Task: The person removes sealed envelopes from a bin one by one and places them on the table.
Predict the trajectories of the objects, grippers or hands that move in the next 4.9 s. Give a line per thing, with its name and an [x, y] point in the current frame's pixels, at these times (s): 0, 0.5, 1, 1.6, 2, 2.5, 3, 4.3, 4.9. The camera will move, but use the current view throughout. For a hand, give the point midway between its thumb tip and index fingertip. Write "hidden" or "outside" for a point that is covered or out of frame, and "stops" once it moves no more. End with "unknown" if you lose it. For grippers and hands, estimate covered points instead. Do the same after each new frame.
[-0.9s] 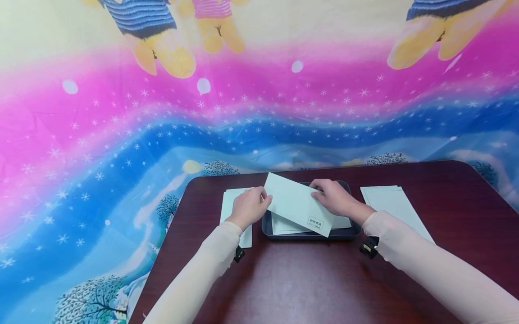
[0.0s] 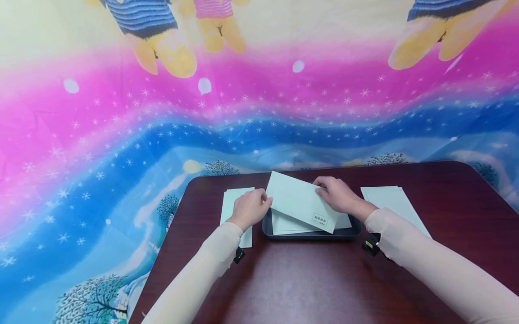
pale green envelope: [302, 202] [291, 204] [280, 206] [267, 208] [256, 211] [243, 215] [236, 219] stops
left hand: [272, 202] [267, 197] [258, 195] [248, 193] [243, 193] [240, 193] [238, 194] [239, 199] [243, 199]
right hand: [316, 189] [305, 192] [294, 196] [280, 201] [269, 208] [254, 214] [248, 219] [239, 221] [255, 208]

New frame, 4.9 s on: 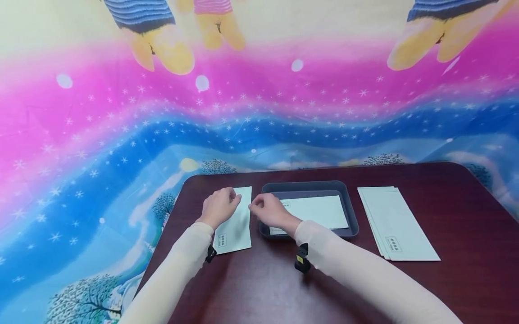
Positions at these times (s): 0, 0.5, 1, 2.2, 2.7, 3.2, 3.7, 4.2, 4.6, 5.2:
left hand: [241, 199] [251, 198] [262, 201] [286, 207] [294, 211] [297, 215] [295, 216] [292, 215] stops
right hand: [252, 207] [269, 199] [283, 196] [312, 195] [315, 199] [316, 204] [316, 205] [318, 202] [320, 200] [323, 191]

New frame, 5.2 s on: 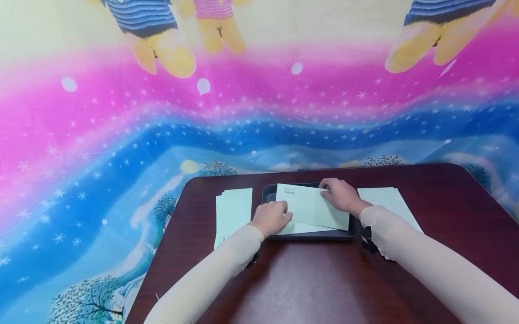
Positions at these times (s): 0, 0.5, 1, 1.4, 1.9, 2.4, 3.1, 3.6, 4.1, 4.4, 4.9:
pale green envelope: [313, 206] [319, 202] [322, 202] [326, 196] [335, 196] [344, 196] [359, 194] [376, 196] [389, 205] [396, 209] [400, 218]
left hand: [291, 214] [291, 212] [290, 209] [290, 206] [293, 205] [295, 207] [301, 208] [306, 208] [310, 209] [310, 211] [313, 214]
right hand: [323, 192] [331, 188] [335, 187] [342, 183] [353, 185] [362, 184] [383, 185] [401, 187] [413, 199] [421, 206] [426, 215]

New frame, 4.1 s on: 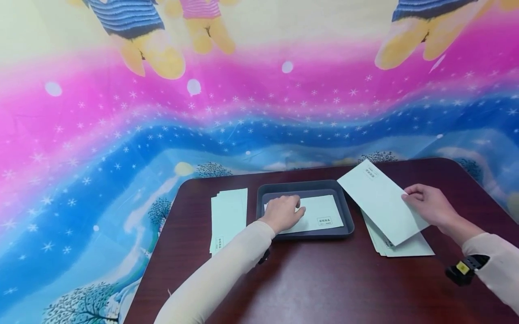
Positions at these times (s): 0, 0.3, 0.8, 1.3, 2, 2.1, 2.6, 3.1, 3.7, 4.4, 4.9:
pale green envelope: [383, 202] [390, 205] [395, 214] [396, 218] stops
left hand: [305, 208] [306, 210] [308, 213] [310, 214] [309, 213] [309, 213] [307, 212] [302, 210] [292, 210] [287, 217] [285, 216]
right hand: [407, 195] [415, 201] [420, 210] [423, 218] [420, 219] [419, 217] [407, 206] [380, 200] [352, 203] [333, 209] [329, 211]

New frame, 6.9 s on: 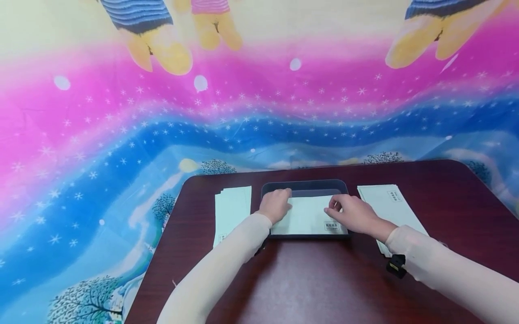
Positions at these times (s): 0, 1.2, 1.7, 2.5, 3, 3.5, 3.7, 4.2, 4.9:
pale green envelope: [309, 215] [298, 202] [291, 194] [266, 185] [253, 186] [241, 192] [239, 195] [233, 203] [232, 211]
left hand: [295, 202] [283, 192] [271, 188] [246, 185] [234, 187] [223, 193] [221, 197] [216, 207] [217, 220]
right hand: [331, 212] [325, 207] [325, 205] [318, 204] [315, 203] [312, 201] [307, 202] [302, 206] [302, 206]

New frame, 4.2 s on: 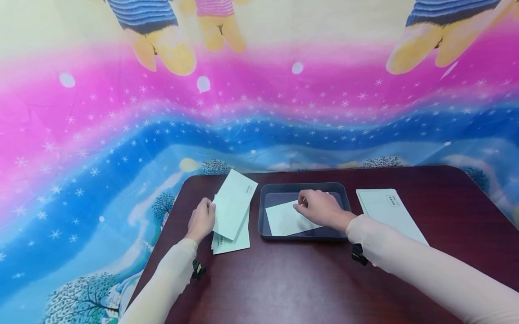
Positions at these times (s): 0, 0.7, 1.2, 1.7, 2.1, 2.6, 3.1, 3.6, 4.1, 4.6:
pale green envelope: [233, 203] [231, 211] [231, 215] stops
left hand: [216, 207] [216, 220] [216, 226] [216, 228] [216, 230] [216, 230] [215, 230] [215, 226] [218, 219] [227, 211]

